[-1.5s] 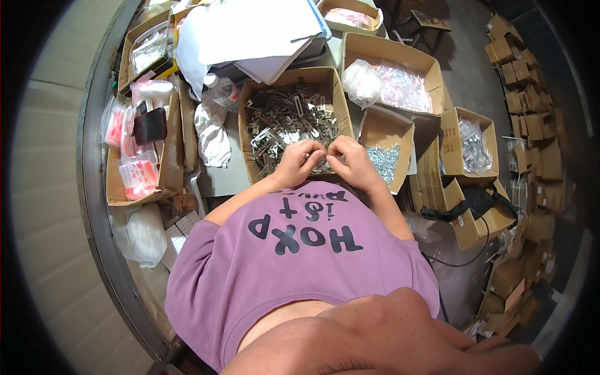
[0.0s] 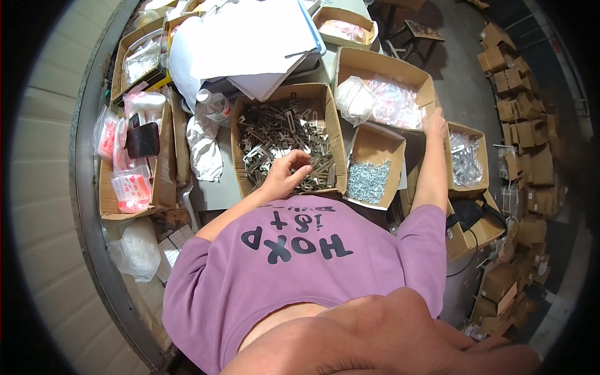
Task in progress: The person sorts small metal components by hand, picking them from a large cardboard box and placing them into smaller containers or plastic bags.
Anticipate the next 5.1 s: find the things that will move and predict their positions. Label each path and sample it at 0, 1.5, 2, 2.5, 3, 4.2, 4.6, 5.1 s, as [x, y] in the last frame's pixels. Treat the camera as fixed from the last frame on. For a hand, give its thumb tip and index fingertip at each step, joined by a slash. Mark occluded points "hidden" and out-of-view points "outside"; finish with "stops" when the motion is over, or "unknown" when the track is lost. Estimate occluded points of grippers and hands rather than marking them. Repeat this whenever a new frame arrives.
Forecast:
small clear zip bag: hidden [294, 152] [274, 154] [288, 171] [286, 168] [308, 168] [302, 165] [300, 170]
small clear zip bag: hidden [301, 156] [314, 147] [313, 139] stops
left hand: [309, 168]/[308, 160] [284, 149]/[288, 141] [284, 154]/[282, 151] [294, 174]/[295, 159] [297, 176]/[288, 155] [315, 188]/[316, 157] [311, 186]/[309, 148] [313, 184]/[307, 167]
right hand: [431, 118]/[436, 114] [306, 169]/[306, 148] [316, 152]/[319, 140] [302, 188]/[296, 174] [289, 115]/[289, 113] [317, 153]/[322, 149] [297, 189]/[304, 183] [372, 163]/[369, 158]

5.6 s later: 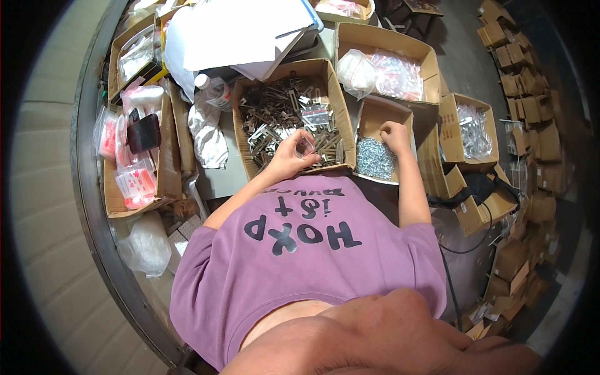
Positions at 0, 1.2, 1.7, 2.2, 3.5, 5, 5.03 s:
small clear zip bag: [305, 147] [315, 148] [307, 148] [316, 141] [390, 118] hidden hidden
small clear zip bag: [317, 117] [317, 117] [317, 117] [317, 117] [317, 117] [319, 130] [317, 130]
small white plastic part: hidden hidden [357, 71] [325, 132] hidden hidden hidden
left hand: [318, 160]/[311, 145] [327, 161]/[323, 147] [321, 160]/[316, 147] [331, 154]/[327, 138] [309, 135]/[309, 131] [308, 120]/[313, 115] [306, 120]/[311, 116]
right hand: [382, 132]/[381, 128] [346, 99]/[345, 96] [356, 72]/[362, 73] [331, 133]/[325, 121] [399, 129]/[404, 135] [326, 135]/[327, 129] [325, 137]/[326, 132]

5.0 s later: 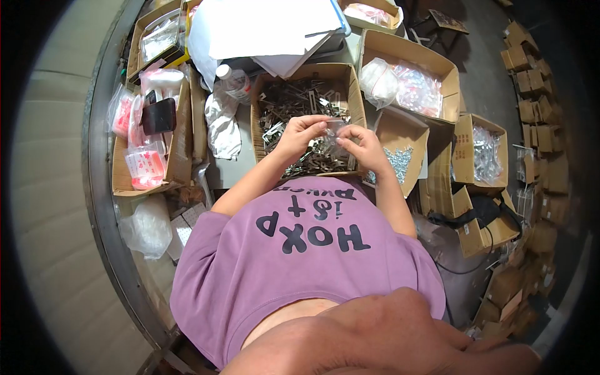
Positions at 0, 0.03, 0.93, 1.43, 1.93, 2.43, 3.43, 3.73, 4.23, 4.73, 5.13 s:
small clear zip bag: [335, 135] [333, 134] [316, 133] [293, 122] [288, 130] [291, 130] [298, 117] [301, 124] [319, 135] [320, 145] [322, 151]
flat slotted metal bracket: hidden hidden hidden hidden hidden [344, 122] [323, 129] [337, 132] [329, 131] hidden hidden
left hand: [325, 123]/[330, 119] [323, 123]/[328, 120] [322, 138]/[323, 120] [306, 129]/[296, 115] [300, 139]/[292, 123] [302, 139]/[295, 123] [308, 120]/[301, 108] [309, 124]/[303, 112] [326, 146]/[322, 122] [333, 159]/[332, 134] [333, 167]/[331, 137]
right hand: [341, 140]/[343, 134] [340, 142]/[341, 137] [328, 150]/[325, 135] [329, 142]/[326, 137] [324, 148]/[324, 141] [343, 121]/[343, 117] [331, 135]/[330, 128] [338, 130]/[338, 131] [341, 133]/[341, 127] [390, 142]/[390, 139] [390, 147]/[389, 142]

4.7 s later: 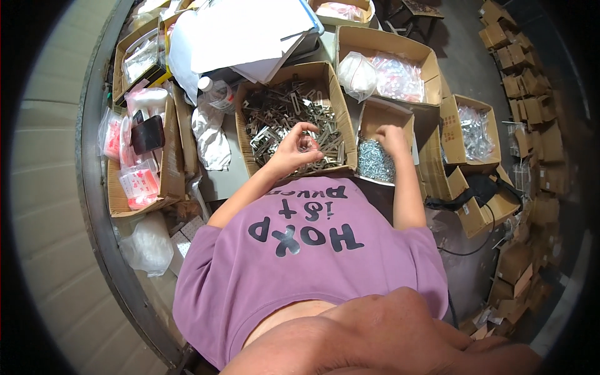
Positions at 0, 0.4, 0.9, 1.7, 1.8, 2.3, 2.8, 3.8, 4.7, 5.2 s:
small clear zip bag: [307, 144] [311, 150] [331, 146] [314, 142] [316, 142] [323, 142] [329, 144] hidden hidden hidden
small clear zip bag: hidden hidden hidden hidden hidden hidden hidden hidden [391, 85] [315, 136]
small white plastic part: hidden hidden hidden [362, 76] [366, 75] [323, 143] hidden hidden hidden hidden
left hand: [322, 156]/[317, 132] [323, 165]/[318, 136] [340, 160]/[339, 134] [329, 156]/[324, 130] [330, 154]/[325, 130] [337, 154]/[336, 124] [322, 139]/[324, 137] [316, 149]/[314, 144] [323, 143]/[320, 125] [302, 122]/[309, 122]
right hand: [378, 133]/[377, 130] [379, 138]/[377, 134] [346, 136]/[345, 131] [356, 81]/[364, 79] [360, 79]/[365, 74] [338, 148]/[333, 138] [337, 145]/[340, 140] [458, 102]/[458, 104] [389, 88]/[392, 85] [327, 145]/[331, 143]

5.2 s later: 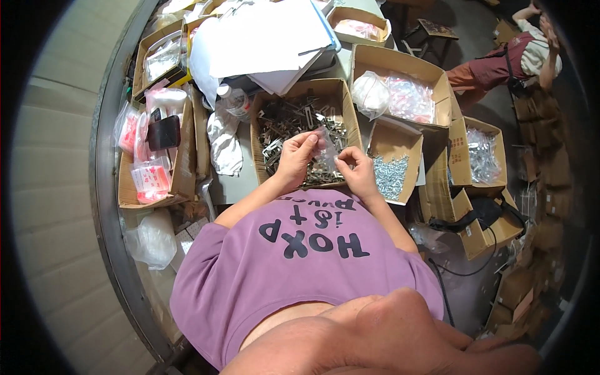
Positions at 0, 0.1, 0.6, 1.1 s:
small clear zip bag: [325, 150] [315, 157] [319, 165] [303, 158]
left hand: [315, 136]/[321, 136] [313, 141]/[314, 141] [320, 165]/[316, 159] [304, 169]/[298, 157]
right hand: [337, 160]/[340, 158] [337, 160]/[340, 158] [327, 171]/[327, 161] [316, 159]/[312, 153]

